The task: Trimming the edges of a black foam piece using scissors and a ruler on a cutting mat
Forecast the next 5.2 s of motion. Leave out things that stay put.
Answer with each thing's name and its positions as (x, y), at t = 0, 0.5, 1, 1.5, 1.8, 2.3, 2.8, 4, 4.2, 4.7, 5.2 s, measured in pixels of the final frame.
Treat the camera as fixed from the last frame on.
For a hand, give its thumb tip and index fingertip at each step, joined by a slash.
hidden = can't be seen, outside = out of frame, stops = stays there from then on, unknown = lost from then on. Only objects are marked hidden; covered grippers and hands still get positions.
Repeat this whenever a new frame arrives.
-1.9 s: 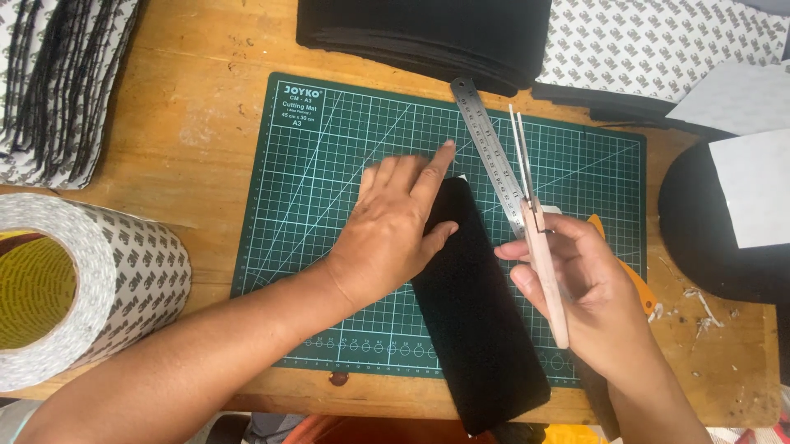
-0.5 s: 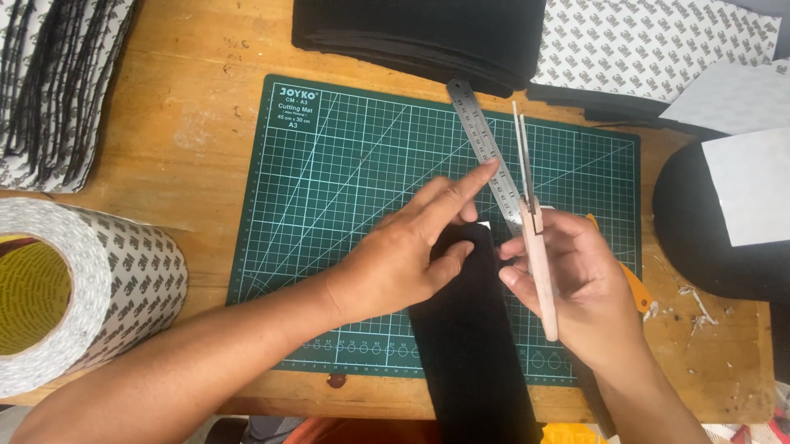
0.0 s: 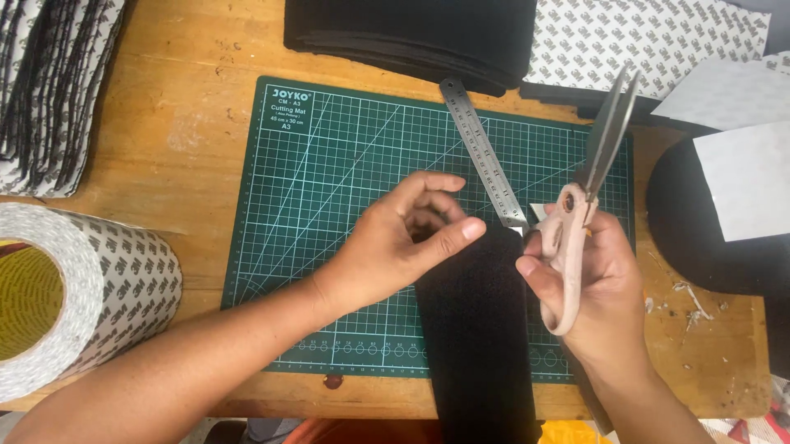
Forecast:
black rectangular foam piece: (478, 335) (472, 323) (438, 310) (437, 313) (437, 313) (436, 314) (435, 313) (420, 316) (423, 312) (418, 312) (426, 299)
pink-handled scissors: (575, 205) (597, 196) (550, 244) (529, 251) (530, 249) (529, 250) (529, 248) (533, 254) (533, 248) (547, 226) (536, 213)
left hand: (472, 235)/(466, 188) (487, 257)/(500, 241) (465, 213)/(467, 227) (467, 215)/(420, 245) (467, 217)/(413, 243) (468, 217)/(412, 243) (468, 215)/(429, 248) (472, 223)/(416, 249) (471, 221)/(410, 241) (464, 222)/(466, 207) (466, 219)/(435, 145)
right hand: (521, 261)/(551, 213) (528, 255)/(565, 204) (549, 310)/(538, 247) (527, 315)/(517, 252) (528, 314)/(518, 253) (524, 313)/(515, 255) (523, 308)/(514, 256) (542, 313)/(533, 257) (541, 307)/(534, 254) (538, 287)/(545, 226) (544, 262)/(563, 200)

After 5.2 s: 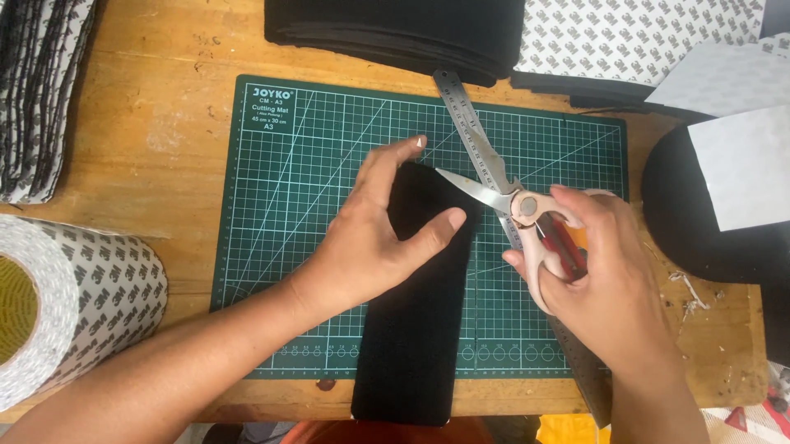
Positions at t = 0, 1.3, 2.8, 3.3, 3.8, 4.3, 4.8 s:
black rectangular foam piece: (416, 300) (412, 310) (425, 316) (440, 332) (454, 305) (365, 254) (349, 259)
pink-handled scissors: (528, 207) (491, 232) (554, 201) (554, 199) (621, 168) (544, 211) (528, 217)
left hand: (455, 217)/(422, 140) (453, 219)/(446, 222) (409, 178)/(413, 140) (430, 201)/(460, 199) (474, 244)/(483, 268) (463, 236)/(436, 234) (450, 207)/(444, 149)
right hand: (537, 257)/(555, 194) (511, 263)/(530, 213) (523, 254)/(540, 201) (517, 243)/(557, 197) (549, 220)/(603, 179) (504, 267)/(528, 208) (488, 275)/(514, 222)

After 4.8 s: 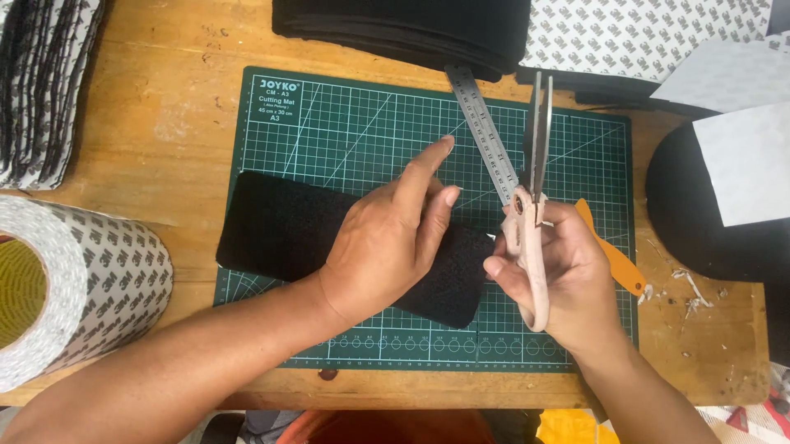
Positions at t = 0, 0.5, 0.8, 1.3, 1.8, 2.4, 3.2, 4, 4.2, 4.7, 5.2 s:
black rectangular foam piece: (352, 247) (321, 225) (320, 220) (323, 221) (324, 222) (324, 224) (321, 222) (323, 214) (326, 220) stops
pink-handled scissors: (530, 210) (506, 244) (499, 249) (493, 252) stops
left hand: (452, 198)/(447, 140) (419, 164)/(412, 116) (418, 165)/(413, 121) (422, 167)/(419, 125) (424, 170)/(421, 130) (422, 171)/(420, 129) (419, 170)/(414, 125) (442, 221)/(433, 135) (446, 226)/(437, 131) (445, 232)/(437, 125) (442, 234)/(439, 127)
right hand: (489, 268)/(515, 215) (499, 306)/(500, 248) (498, 314)/(486, 255) (492, 313)/(482, 265) (490, 315)/(485, 261) (491, 313)/(482, 263) (492, 310)/(484, 257) (497, 303)/(490, 256) (498, 304)/(488, 256) (499, 311)/(490, 259) (497, 307)/(494, 256)

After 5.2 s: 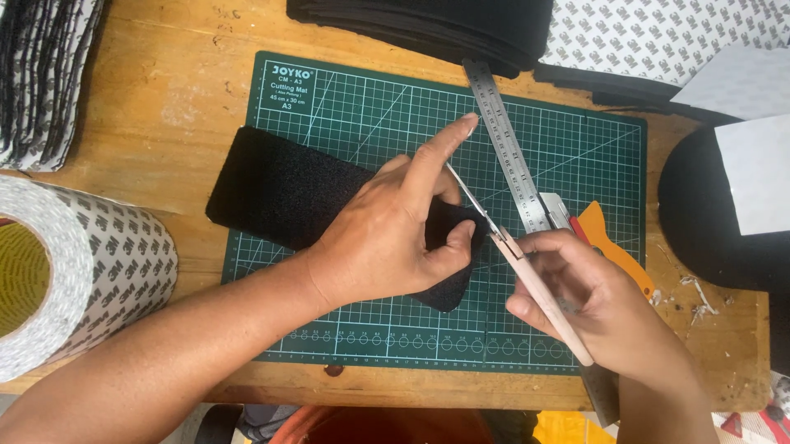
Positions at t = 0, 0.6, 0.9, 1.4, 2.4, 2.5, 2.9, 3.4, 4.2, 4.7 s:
black rectangular foam piece: (344, 216) (339, 212) (338, 213) (347, 224) (347, 224) (347, 224) (347, 224) (350, 243) (405, 300) (458, 260)
pink-handled scissors: (509, 247) (540, 213) (543, 204) (555, 195) (512, 224) (513, 224) (553, 202) (577, 201) (469, 260) (583, 207)
left hand: (463, 231)/(468, 120) (465, 226)/(464, 130) (453, 208)/(458, 126) (460, 206)/(467, 145) (474, 210)/(479, 213) (469, 202)/(473, 207) (428, 168)/(425, 167) (450, 241)/(465, 232) (503, 407)/(455, 396) (449, 185)/(455, 181)
right hand: (512, 307)/(511, 255) (524, 269)/(552, 216) (539, 257)/(578, 193) (542, 249)/(592, 189) (526, 243)/(557, 201) (532, 244)/(559, 202) (569, 257)/(591, 195) (544, 244)/(595, 193) (462, 319)/(462, 255) (555, 273)/(561, 202)

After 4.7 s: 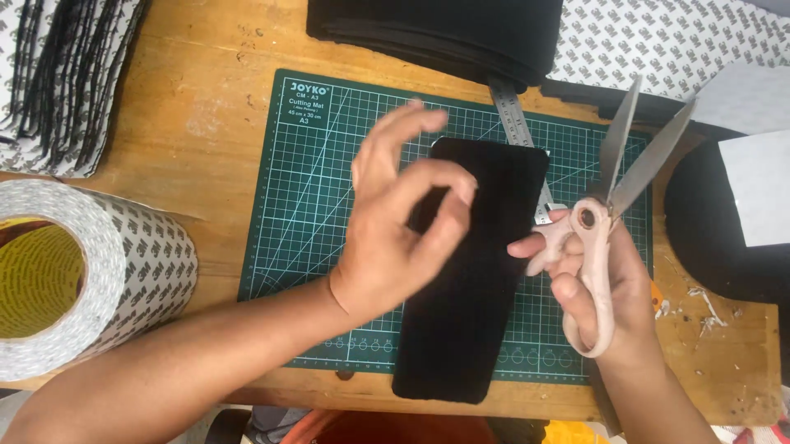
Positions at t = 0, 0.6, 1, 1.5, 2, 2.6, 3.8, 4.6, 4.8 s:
black rectangular foam piece: (469, 269) (459, 266) (460, 276) (461, 280) (460, 280) (458, 278) (395, 252) (379, 208) (377, 206)
pink-handled scissors: (590, 220) (603, 214) (571, 229) (570, 229) (568, 228) (568, 222) (546, 234) (536, 266) (532, 269)
left hand: (460, 197)/(466, 193) (472, 197)/(474, 198) (478, 209)/(480, 209) (479, 212)/(480, 213) (481, 214)/(483, 215) (480, 210)/(480, 210) (492, 240)/(488, 245) (477, 246)/(459, 254) (479, 249)/(460, 252)
right hand: (562, 283)/(569, 214) (593, 276)/(578, 221) (566, 288)/(566, 247) (560, 286)/(563, 248) (558, 285)/(560, 245) (556, 274)/(560, 254) (520, 290)/(543, 239) (538, 329)/(528, 275) (536, 337)/(526, 281)

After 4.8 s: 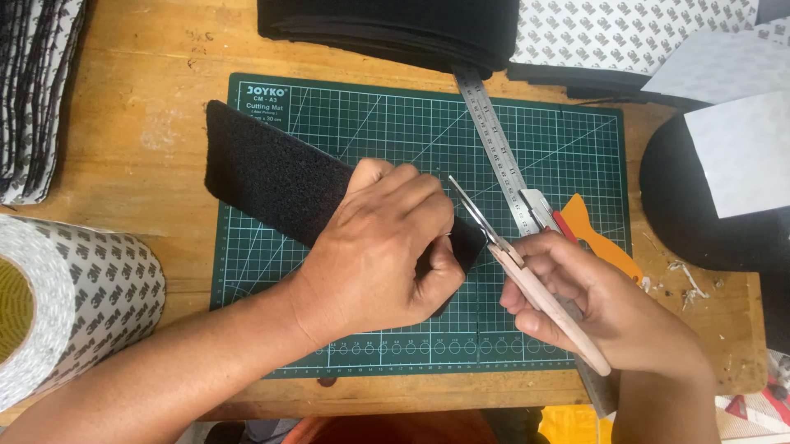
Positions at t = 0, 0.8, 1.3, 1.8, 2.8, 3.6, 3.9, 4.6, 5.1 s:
pink-handled scissors: (509, 257) (507, 255) (506, 256) (503, 254) (542, 215) (511, 233) (501, 236) (500, 252) (579, 182)
left hand: (445, 243)/(426, 247) (442, 240)/(424, 250) (443, 242)/(426, 249) (443, 241)/(425, 248) (440, 181)/(452, 175) (471, 239)/(474, 232) (468, 242)/(477, 236) (459, 246)/(467, 248) (455, 200)/(455, 210)
right hand: (516, 325)/(504, 270) (516, 325)/(503, 266) (513, 324)/(500, 264) (509, 316)/(498, 262) (532, 244)/(582, 186) (540, 246)/(549, 206) (532, 245)/(538, 203) (531, 252)/(534, 217) (562, 221)/(596, 178)

